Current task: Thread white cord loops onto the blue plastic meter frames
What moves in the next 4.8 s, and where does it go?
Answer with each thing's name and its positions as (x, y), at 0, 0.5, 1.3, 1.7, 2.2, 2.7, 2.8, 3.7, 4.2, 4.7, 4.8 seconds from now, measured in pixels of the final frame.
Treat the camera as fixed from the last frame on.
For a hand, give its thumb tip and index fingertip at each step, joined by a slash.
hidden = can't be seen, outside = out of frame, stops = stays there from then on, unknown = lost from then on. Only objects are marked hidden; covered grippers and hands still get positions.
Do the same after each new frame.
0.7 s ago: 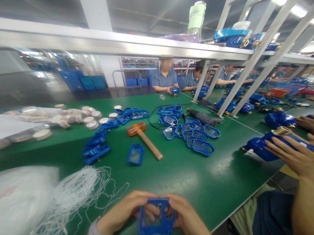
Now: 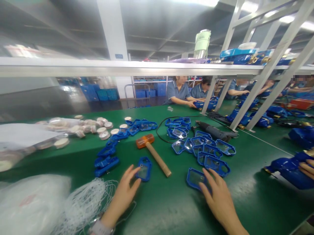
blue plastic meter frame: (197, 180) (201, 161) (202, 164) stops
blue plastic meter frame: (144, 170) (161, 201) (168, 220) stops
white cord loop: hidden hidden outside outside outside outside outside outside outside (168, 219) (168, 219)
left hand: (139, 177)/(140, 168) (148, 202)/(156, 200) (142, 223)/(143, 230) outside outside outside outside outside outside (159, 202)/(157, 205) (158, 200)/(155, 204)
right hand: (201, 184)/(200, 171) (194, 170)/(194, 161) outside/(151, 215) outside outside outside outside outside outside (182, 213)/(185, 220) (182, 212)/(185, 219)

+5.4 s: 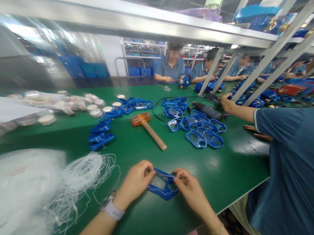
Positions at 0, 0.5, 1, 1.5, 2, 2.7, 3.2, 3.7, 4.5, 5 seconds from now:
left hand: (154, 171)/(154, 173) (154, 171)/(151, 172) (156, 171)/(156, 171) (154, 169)/(157, 168) (152, 168)/(155, 166) (150, 169)/(153, 160) (149, 174)/(151, 160) (149, 180)/(150, 160) (153, 183)/(151, 160) (162, 195)/(168, 195)
right hand: (175, 177)/(178, 182) (174, 178)/(177, 183) (171, 180)/(176, 182) (171, 176)/(168, 172) (170, 175)/(166, 170) (178, 175)/(173, 166) (181, 175)/(176, 165) (181, 179)/(175, 166) (175, 186)/(174, 167) (173, 184)/(172, 166)

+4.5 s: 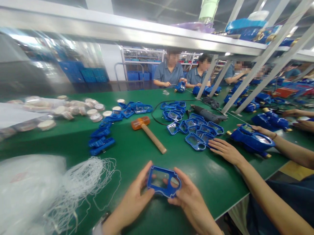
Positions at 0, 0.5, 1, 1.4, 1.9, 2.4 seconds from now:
left hand: (155, 186)/(152, 163) (164, 198)/(169, 198) (153, 182)/(151, 167) (156, 184)/(152, 167) (161, 187)/(151, 167) (155, 185)/(149, 166)
right hand: (176, 189)/(175, 170) (174, 187)/(173, 169) (170, 190)/(174, 167) (171, 193)/(173, 168) (166, 190)/(171, 168) (170, 190)/(174, 167)

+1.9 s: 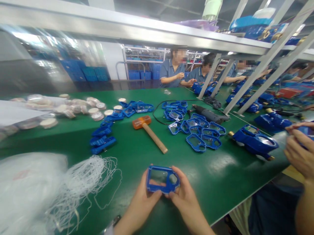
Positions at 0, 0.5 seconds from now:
left hand: (162, 187)/(152, 167) (156, 185)/(150, 165)

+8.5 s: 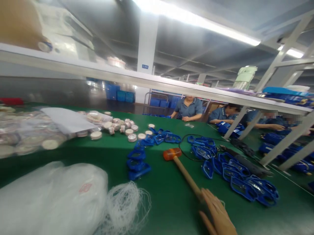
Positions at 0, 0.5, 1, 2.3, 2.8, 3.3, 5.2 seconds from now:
orange mallet with wooden handle: (183, 170) (188, 167) stops
bunch of blue plastic meter frames: (144, 149) (144, 149) (144, 149) (149, 150) (131, 164) (122, 165) (122, 165)
right hand: (202, 211)/(201, 193) (203, 177)/(198, 174) (175, 127)/(175, 127) (155, 133)/(156, 134) (143, 145)/(140, 144) (172, 228)/(165, 211) (150, 224)/(142, 210)

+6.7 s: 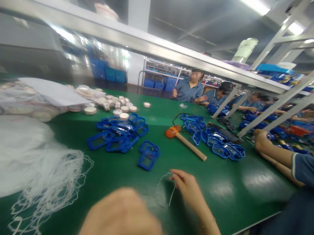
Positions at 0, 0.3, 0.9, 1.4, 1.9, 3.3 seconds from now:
blue plastic meter frame: (147, 159) (148, 158) (135, 175) stops
white cord loop: (167, 188) (169, 184) (152, 215) (157, 224) (148, 215) (132, 206)
left hand: (139, 186)/(142, 172) (145, 161)/(147, 158) (123, 191)/(129, 183) (143, 230)/(147, 233) outside (120, 201)/(118, 209)
right hand: (175, 175)/(169, 172) (179, 178)/(174, 177) (172, 198)/(165, 195) (174, 223)/(166, 218) (164, 220)/(165, 229) (149, 201)/(147, 207)

